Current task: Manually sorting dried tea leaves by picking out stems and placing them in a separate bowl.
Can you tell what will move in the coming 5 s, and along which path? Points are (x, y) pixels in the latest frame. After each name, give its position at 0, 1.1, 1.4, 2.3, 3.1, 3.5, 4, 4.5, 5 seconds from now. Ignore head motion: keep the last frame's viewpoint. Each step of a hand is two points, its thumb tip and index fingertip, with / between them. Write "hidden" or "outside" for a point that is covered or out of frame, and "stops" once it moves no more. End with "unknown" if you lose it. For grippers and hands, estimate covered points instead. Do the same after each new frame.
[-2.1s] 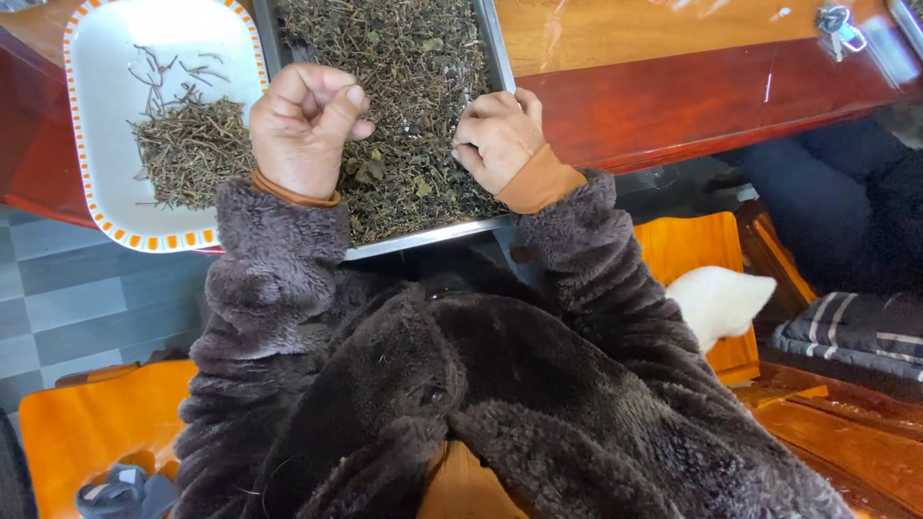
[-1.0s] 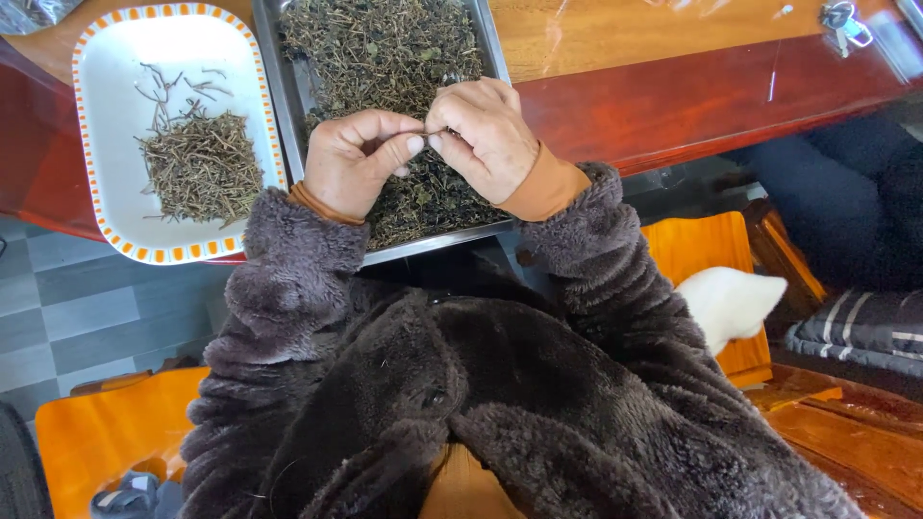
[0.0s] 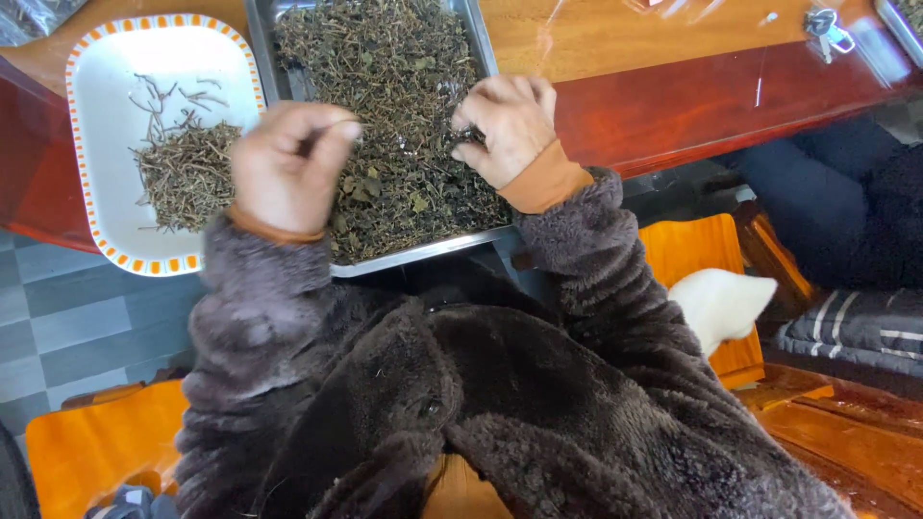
left hand: (352, 120)/(351, 126) (395, 147)/(400, 143) (393, 138)/(391, 143) (388, 131)/(385, 135) (391, 138)/(389, 120) (391, 137)/(388, 118) (419, 119)/(416, 120) (351, 89)/(345, 104) (373, 110)/(366, 100)
right hand: (453, 151)/(458, 134) (436, 149)/(432, 151) (446, 148)/(448, 143) (431, 116)/(433, 125) (463, 113)/(448, 123) (440, 123)/(434, 135) (424, 115)/(428, 126) (403, 131)/(419, 129) (418, 121)/(416, 122)

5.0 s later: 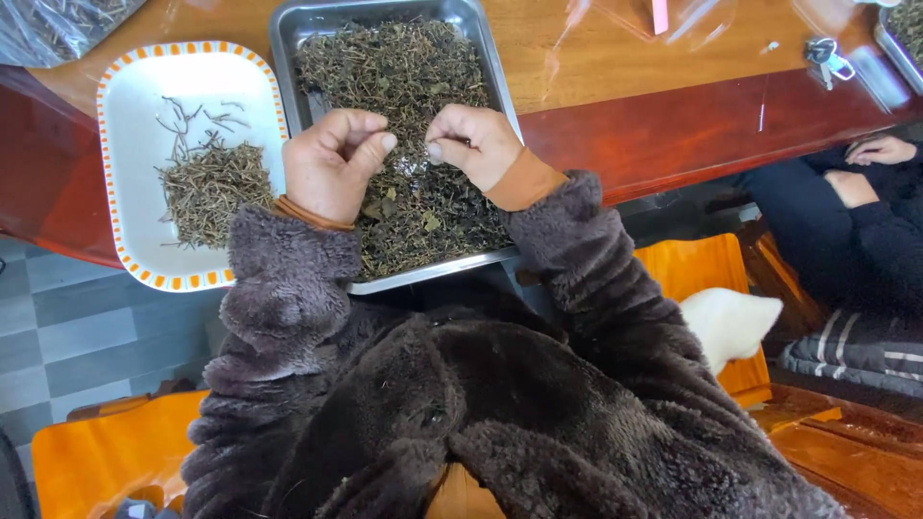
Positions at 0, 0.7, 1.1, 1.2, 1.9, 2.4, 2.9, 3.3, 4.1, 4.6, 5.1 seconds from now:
small clump of dried tea leaves: hidden hidden hidden hidden hidden hidden (416, 157) (423, 160) (430, 143) (450, 127) (437, 135)
thin brown tea stem: hidden hidden hidden hidden hidden hidden hidden (405, 154) (384, 149) hidden hidden
left hand: (389, 133)/(383, 123) (418, 154)/(415, 145) (425, 157)/(421, 156) (417, 157)/(416, 159) (208, 156)/(193, 135) (313, 147)/(296, 126) (396, 163)/(396, 136) (407, 150)/(411, 150) (382, 148)/(384, 148) (287, 142)/(263, 116) (444, 153)/(427, 134)
right hand: (431, 143)/(430, 145) (433, 157)/(422, 123) (425, 161)/(412, 125) (423, 164)/(409, 127) (418, 160)/(420, 165) (417, 142)/(414, 141) (426, 152)/(420, 148) (428, 156)/(420, 147) (441, 141)/(436, 135) (459, 126)/(455, 115) (448, 133)/(442, 123)

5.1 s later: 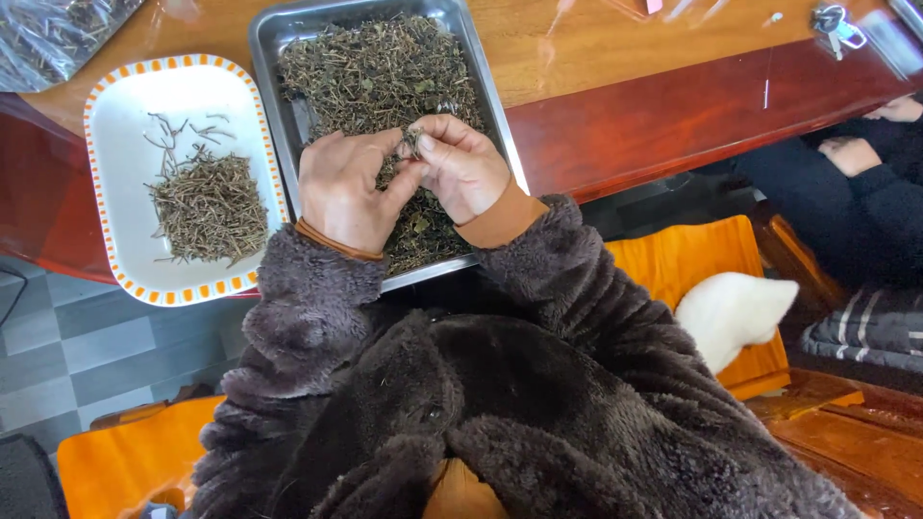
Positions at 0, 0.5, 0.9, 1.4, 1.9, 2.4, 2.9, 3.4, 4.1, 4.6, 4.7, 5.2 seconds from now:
small clump of dried tea leaves: (410, 141) (410, 142) (413, 148) (443, 147) (470, 146) hidden hidden hidden hidden hidden hidden hidden
left hand: (417, 160)/(398, 141) (407, 152)/(404, 150) (410, 155)/(414, 159) (349, 153)/(357, 162) (178, 179)/(163, 180) (177, 185)/(152, 165) (241, 166)/(230, 154) (401, 174)/(400, 158) (413, 192)/(412, 180) (417, 198)/(417, 185) (416, 197)/(414, 184) (382, 158)/(379, 136)
right hand: (420, 139)/(414, 129) (418, 146)/(414, 132) (415, 153)/(411, 141) (440, 148)/(438, 150) (486, 112)/(449, 112) (422, 136)/(419, 143) (405, 140)/(393, 139) (416, 161)/(418, 155) (423, 158)/(422, 153) (427, 150)/(419, 148) (428, 148)/(418, 146) (405, 133)/(393, 125)

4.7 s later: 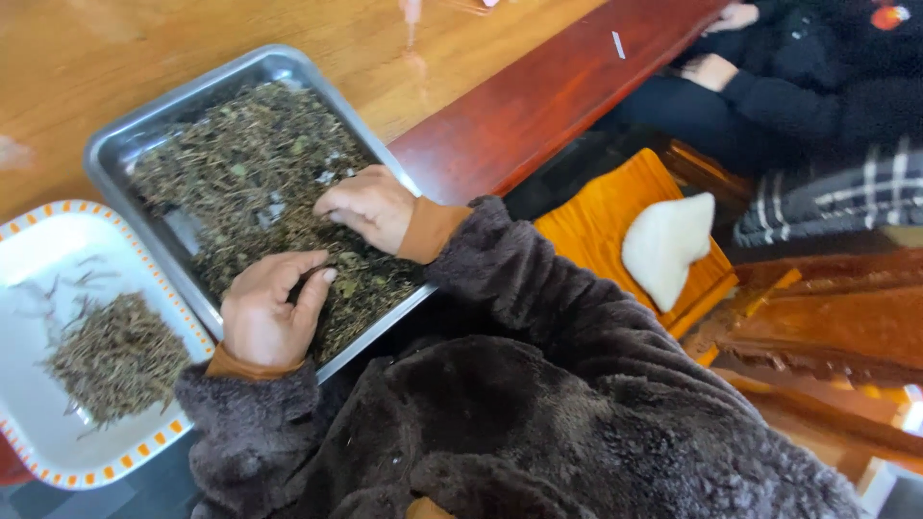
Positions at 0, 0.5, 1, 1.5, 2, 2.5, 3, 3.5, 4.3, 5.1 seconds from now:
left hand: (331, 268)/(324, 255) (283, 241)/(271, 221) (295, 253)/(278, 230) (293, 254)/(274, 231) (294, 259)/(292, 232) (295, 249)/(288, 247) (278, 253)/(278, 269) (293, 251)/(289, 263) (291, 251)/(285, 251) (290, 255)/(282, 256)
right hand: (326, 213)/(316, 215) (296, 210)/(281, 207) (301, 229)/(299, 206) (305, 220)/(301, 229) (299, 252)/(293, 255) (299, 233)/(302, 238) (300, 242)/(303, 242) (306, 237)/(304, 238) (304, 246)/(294, 235) (306, 252)/(297, 243)

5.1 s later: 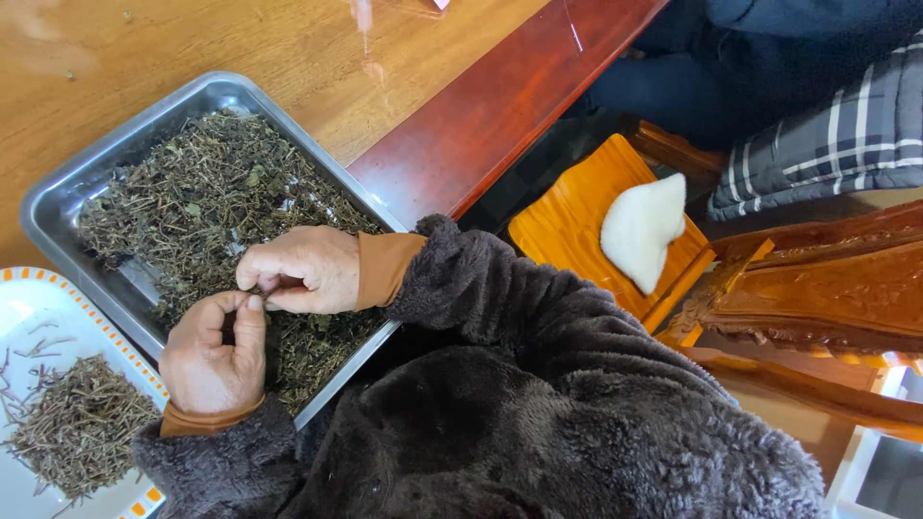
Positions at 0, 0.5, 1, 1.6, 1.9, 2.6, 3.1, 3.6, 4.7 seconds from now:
left hand: (252, 301)/(245, 301) (242, 300)/(241, 295) (245, 296)/(239, 294) (239, 294)/(240, 296) (239, 296)/(239, 298) (232, 301)/(233, 305) (226, 303)/(231, 305) (232, 304)/(235, 305) (220, 305)/(230, 310)
right hand: (267, 298)/(255, 292) (259, 293)/(256, 290) (258, 283)/(260, 290) (257, 287)/(257, 292) (257, 291)/(255, 294) (255, 296)/(261, 298) (254, 246)/(249, 241) (262, 245)/(259, 243) (262, 266)/(257, 276)

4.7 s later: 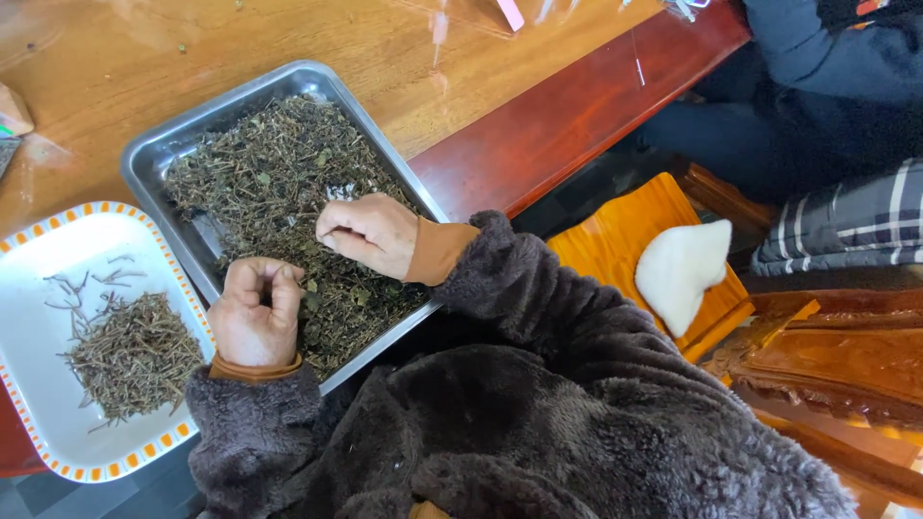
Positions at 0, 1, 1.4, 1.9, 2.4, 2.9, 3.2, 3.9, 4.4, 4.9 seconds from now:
left hand: (282, 264)/(289, 271) (333, 277)/(321, 261) (327, 277)/(324, 273) (323, 278)/(324, 279) (327, 281)/(324, 274) (328, 279)/(313, 274) (328, 280)/(313, 277) (332, 281)/(317, 275) (334, 281)/(324, 275) (335, 282)/(326, 273)
right hand: (327, 233)/(321, 242) (323, 271)/(318, 266) (324, 277)/(323, 275) (325, 279)/(325, 278) (323, 277)/(326, 278) (323, 277)/(327, 279) (323, 276)/(327, 281) (324, 271)/(325, 275) (324, 274)/(328, 277) (321, 279)/(327, 280)

